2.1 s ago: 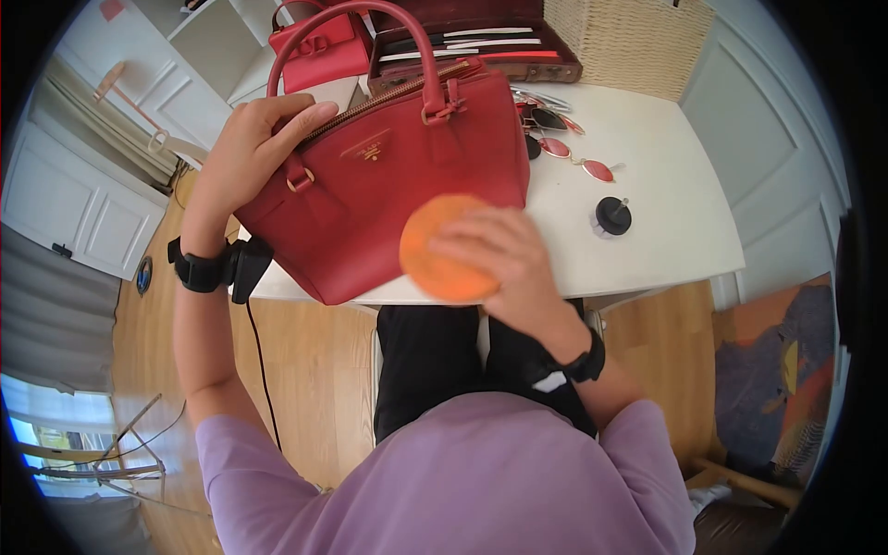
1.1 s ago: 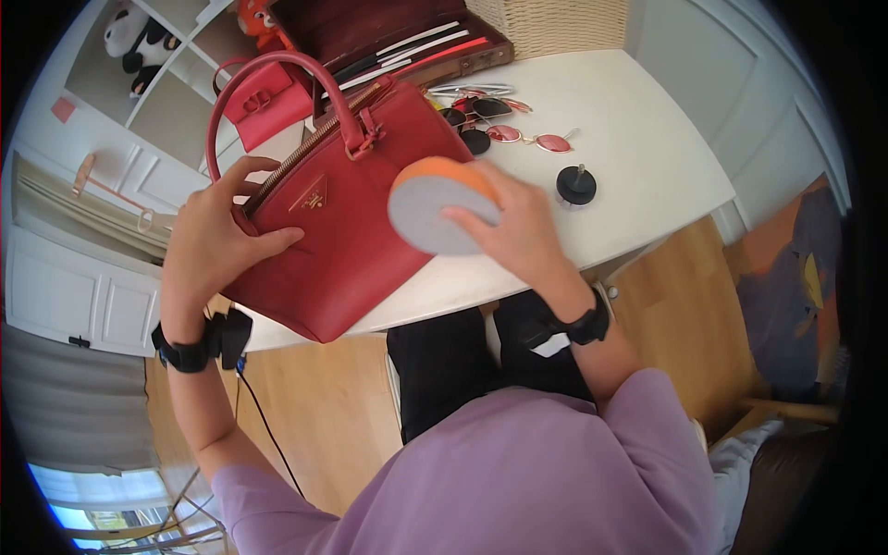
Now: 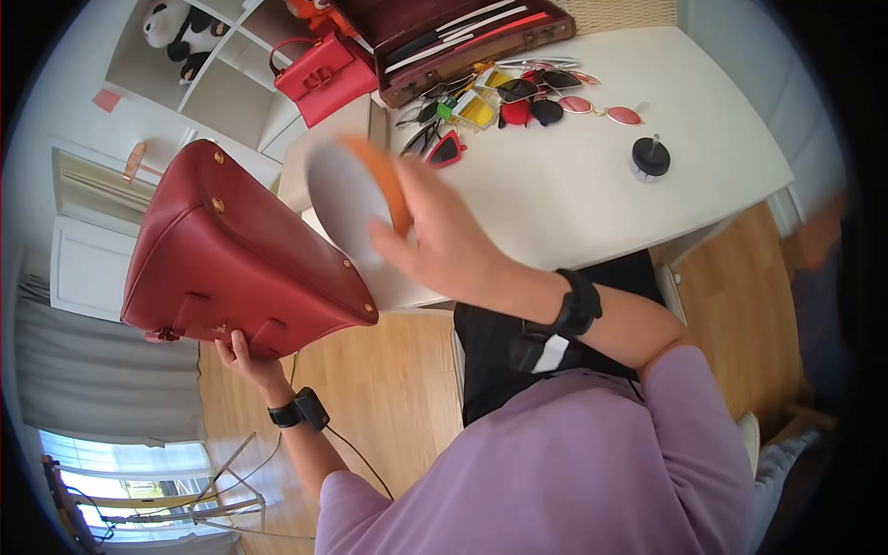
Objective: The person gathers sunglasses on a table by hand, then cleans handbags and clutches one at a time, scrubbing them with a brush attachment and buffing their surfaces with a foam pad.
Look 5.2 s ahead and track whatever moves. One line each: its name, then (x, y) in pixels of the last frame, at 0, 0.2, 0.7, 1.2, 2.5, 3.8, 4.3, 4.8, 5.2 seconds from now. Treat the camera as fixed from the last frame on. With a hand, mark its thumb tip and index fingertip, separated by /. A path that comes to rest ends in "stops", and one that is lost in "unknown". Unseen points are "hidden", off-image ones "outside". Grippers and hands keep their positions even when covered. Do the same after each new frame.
large red leather handbag: (233, 264) (221, 262) (235, 271) outside (646, 13) stops
orange and gray foam pad: (357, 203) (307, 259) (478, 215) (522, 207) (526, 213) (543, 200) (564, 152) (567, 76) (568, 75)
beige clutch with gold clasp: (319, 153) (319, 153) (319, 153) (319, 153) hidden (331, 163) (305, 197) (432, 231) (477, 219)
left hand: (231, 335)/(217, 321) (235, 335)/(218, 319) (234, 338)/(221, 329) (226, 22)/(202, 12) (619, 2)/outside (288, 184)/(291, 194) (243, 256)/(255, 243) (303, 266)/(340, 250) (351, 209)/(402, 200)
right hand: (375, 239)/(363, 161) (340, 294)/(310, 222) (498, 221)/(494, 150) (554, 208)/(549, 145) (559, 213)/(557, 142) (551, 195)/(548, 140) (576, 176)/(578, 124) (602, 56)/(594, 37) (660, 187)/(640, 146)

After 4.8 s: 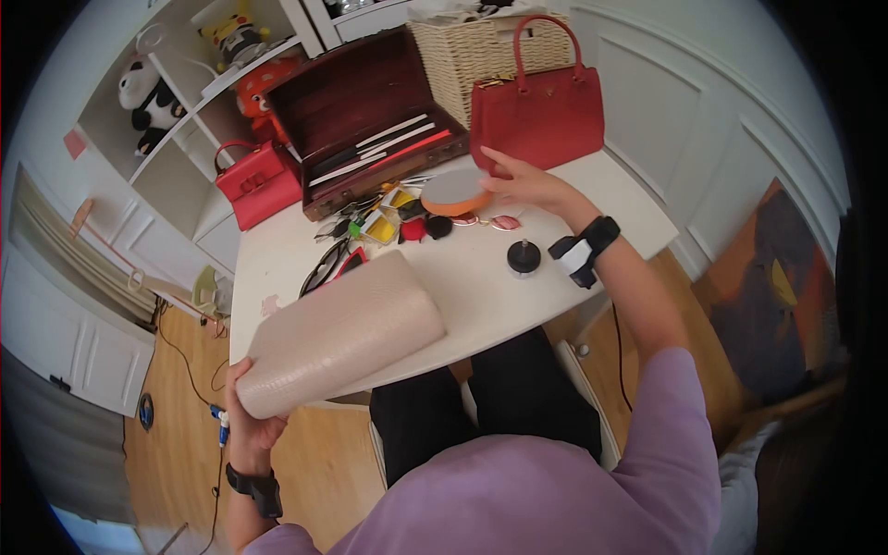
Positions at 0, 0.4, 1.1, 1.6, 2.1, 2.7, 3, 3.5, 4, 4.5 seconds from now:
black brush attachment with white bristles: (523, 258) (525, 262) (515, 251) (540, 221) (348, 278) (398, 206) (393, 251) (394, 278) (397, 331) (333, 335)
beige clutch with gold clasp: (343, 333) (380, 322) (405, 303) (428, 278) (414, 257) (396, 258) (390, 258) (382, 268) (381, 272) (375, 268)
left hand: (236, 358)/(266, 347) (275, 314)/(315, 308) (337, 362)/(326, 297) (378, 334)/(325, 291) (375, 324)/(325, 290) (352, 315)/(309, 289) (331, 311)/(300, 290) (319, 312)/(308, 299) (314, 313)/(291, 302) (292, 320)/(281, 296)
right hand: (483, 175)/(481, 155) (530, 280)/(512, 249) (517, 262)/(491, 225) (545, 217)/(537, 183) (349, 297)/(331, 255) (378, 246)/(378, 201) (394, 274)/(383, 243) (394, 308)/(380, 277) (408, 330)/(389, 302) (338, 345)/(309, 327)

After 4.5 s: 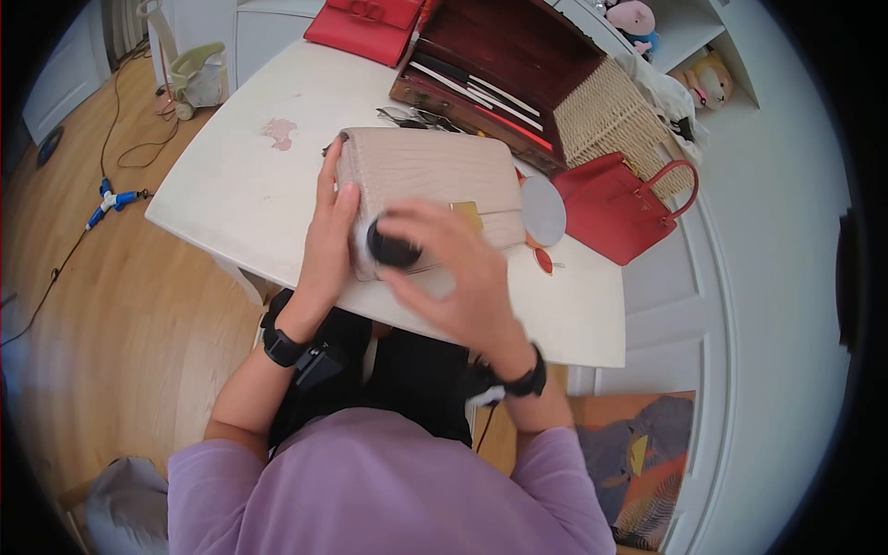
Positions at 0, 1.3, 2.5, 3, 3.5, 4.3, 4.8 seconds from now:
black brush attachment with white bristles: (388, 241) (583, 177) (595, 213) (603, 228) (554, 263) (420, 134) hidden
beige clutch with gold clasp: (431, 197) (465, 223) (408, 184) (434, 200) (440, 198) (456, 214) (457, 210)
left hand: (353, 184)/(340, 142) (411, 270)/(373, 165) (304, 180)/(333, 163) (330, 186)/(351, 170) (362, 202)/(363, 174) (370, 202)/(344, 147) (253, 193)/(356, 150)
right hand: (402, 263)/(401, 221) (591, 179)/(592, 157) (597, 241)/(602, 201) (593, 251)/(613, 220) (524, 280)/(553, 256) (413, 160)/(439, 113) (344, 276)/(321, 243)

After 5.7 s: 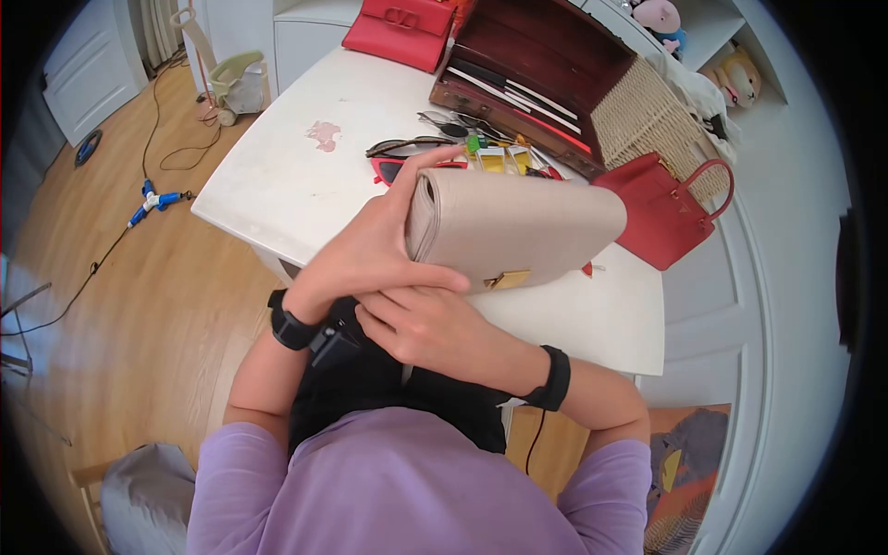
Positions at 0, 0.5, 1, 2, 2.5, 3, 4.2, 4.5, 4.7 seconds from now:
black brush attachment with white bristles: hidden (463, 291) (438, 306) (629, 215) (534, 296) (587, 282) (641, 256) (602, 281) (509, 337)
beige clutch with gold clasp: (511, 226) (498, 206) (486, 181) (471, 194) (488, 226) (484, 224) (526, 250) (514, 297) (508, 301)
left hand: (459, 279)/(454, 152) (458, 203)/(435, 160) (404, 169)/(426, 171) (368, 176)/(390, 169) (411, 194)/(420, 184) (420, 197)/(422, 186) (467, 306)/(456, 211) (443, 328)/(478, 314) (440, 335)/(457, 343)
right hand: (393, 330)/(372, 308) (462, 320)/(459, 303) (443, 327)/(447, 317) (642, 223)/(647, 199) (512, 317)/(542, 294) (566, 296)/(592, 277) (615, 277)/(653, 249) (581, 307)/(610, 271) (530, 345)/(546, 307)

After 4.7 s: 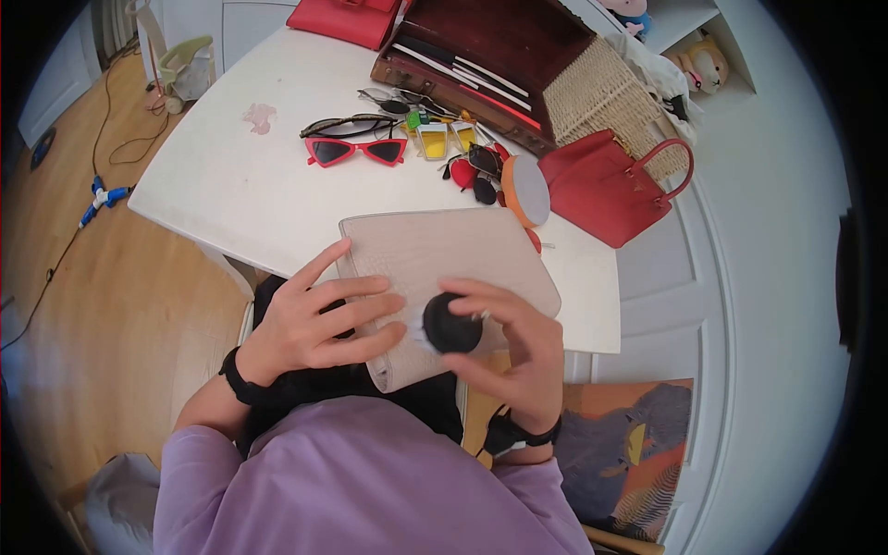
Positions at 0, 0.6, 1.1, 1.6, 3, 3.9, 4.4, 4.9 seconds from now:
black brush attachment with white bristles: (447, 323) (463, 231) (379, 190) (441, 186) (560, 307) (556, 172) (418, 177) (589, 111)
beige clutch with gold clasp: (447, 284) (428, 279) (413, 278) (425, 275) (453, 278) (486, 195) (536, 160) (483, 171)
left hand: (376, 323)/(392, 331) (365, 314)/(378, 322) (361, 305)/(383, 314) (368, 311)/(384, 310) (402, 298)/(406, 270) (457, 239)/(436, 143) (484, 216)/(387, 112) (452, 214)/(407, 110)
right hand: (472, 331)/(486, 290) (458, 261)/(474, 225) (385, 204)/(386, 161) (442, 182)/(441, 165) (554, 332)/(571, 294) (519, 213)/(545, 139) (462, 197)/(460, 130) (563, 139)/(607, 91)

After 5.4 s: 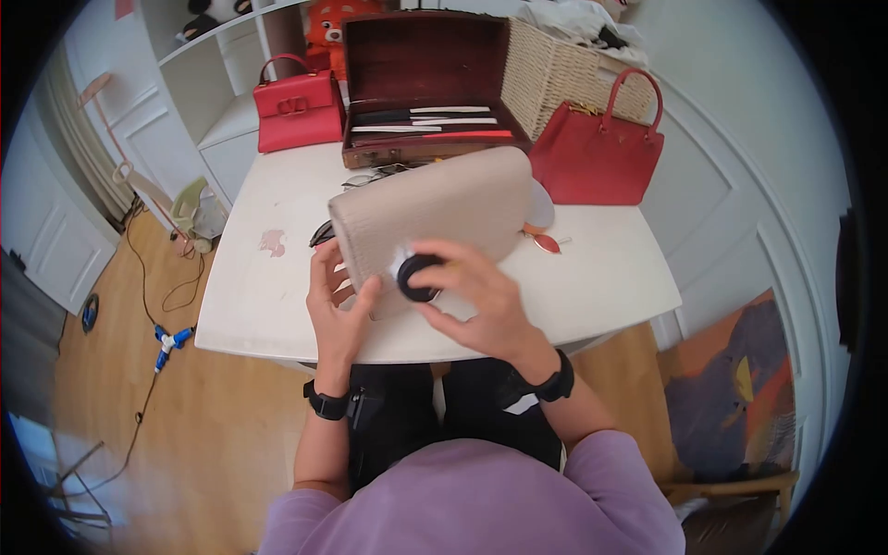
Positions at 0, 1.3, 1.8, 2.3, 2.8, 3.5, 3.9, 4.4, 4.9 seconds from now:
black brush attachment with white bristles: (418, 275) (532, 258) (542, 206) (538, 199) (530, 241) (476, 206) (361, 319) (425, 172) (391, 239)
beige clutch with gold clasp: (433, 222) (411, 241) (404, 254) (388, 246) (362, 217) (370, 224) (336, 207) (310, 196) (299, 192)
left hand: (378, 279)/(340, 238) (330, 262)/(328, 246) (304, 267)/(322, 249) (289, 270)/(313, 245) (285, 264)/(310, 243) (297, 266)/(318, 245) (281, 272)/(308, 253) (308, 272)/(334, 266) (322, 283)/(370, 275)
right hand: (432, 299)/(430, 275) (532, 265)/(542, 243) (553, 215)/(553, 187) (547, 206)/(543, 174) (515, 269)/(544, 233) (453, 237)/(477, 210) (365, 351)/(366, 333) (417, 212)/(444, 178) (387, 233)/(398, 223)

